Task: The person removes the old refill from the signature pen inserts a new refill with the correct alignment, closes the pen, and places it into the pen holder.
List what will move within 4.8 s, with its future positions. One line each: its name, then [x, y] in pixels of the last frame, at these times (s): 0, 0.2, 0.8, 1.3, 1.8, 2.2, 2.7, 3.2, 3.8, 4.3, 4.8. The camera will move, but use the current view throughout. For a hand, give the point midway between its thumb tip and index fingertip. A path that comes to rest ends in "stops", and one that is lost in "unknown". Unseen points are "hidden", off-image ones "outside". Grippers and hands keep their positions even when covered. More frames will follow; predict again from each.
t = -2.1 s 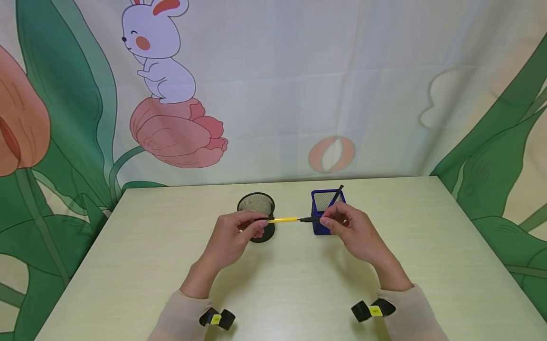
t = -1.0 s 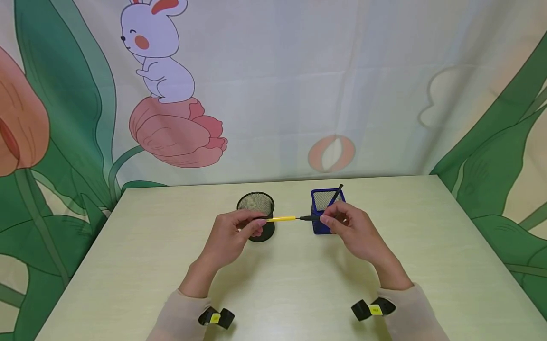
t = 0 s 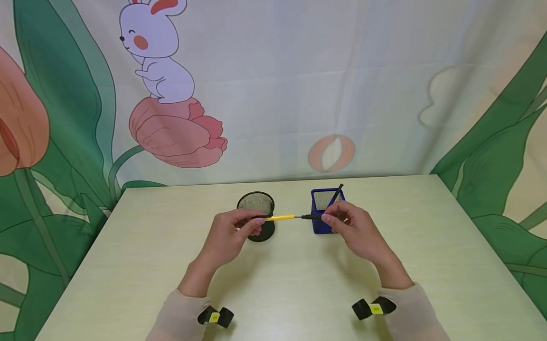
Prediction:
yellow pen barrel with black clip: [274, 218] [274, 218] [273, 218] [272, 216] [270, 215] [268, 215] [268, 214] [267, 214] [266, 213] stops
black pen grip and tip section: [315, 217] [315, 217] [317, 216] [319, 215] [320, 214] [321, 214] [323, 212] [325, 212] stops
left hand: [260, 216] [260, 216] [259, 215] [258, 214] [257, 213] [256, 213] [255, 212] [254, 212] [253, 212] stops

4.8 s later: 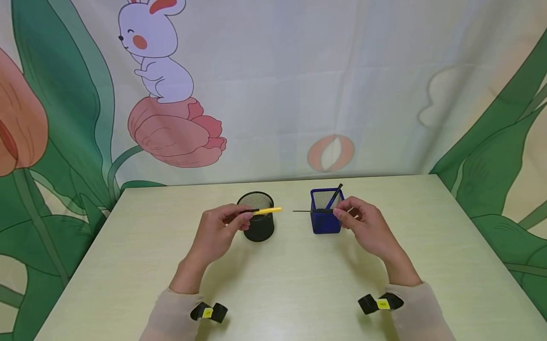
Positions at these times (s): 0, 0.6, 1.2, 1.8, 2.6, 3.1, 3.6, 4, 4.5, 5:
yellow pen barrel with black clip: [262, 211] [263, 212] [263, 212] [263, 211] [267, 214] [272, 218] [276, 221] [278, 225] stops
black pen grip and tip section: [327, 211] [326, 212] [325, 212] [324, 213] [317, 217] [313, 220] [309, 222] stops
thin pen refill: [307, 211] [306, 212] [304, 213] [304, 214] [296, 219] [292, 222] [288, 225] stops
left hand: [250, 210] [250, 211] [250, 211] [250, 211] [255, 213] [259, 216] [261, 218] [263, 219] stops
right hand: [322, 208] [321, 209] [320, 210] [319, 210] [313, 212] [309, 215] [306, 217] stops

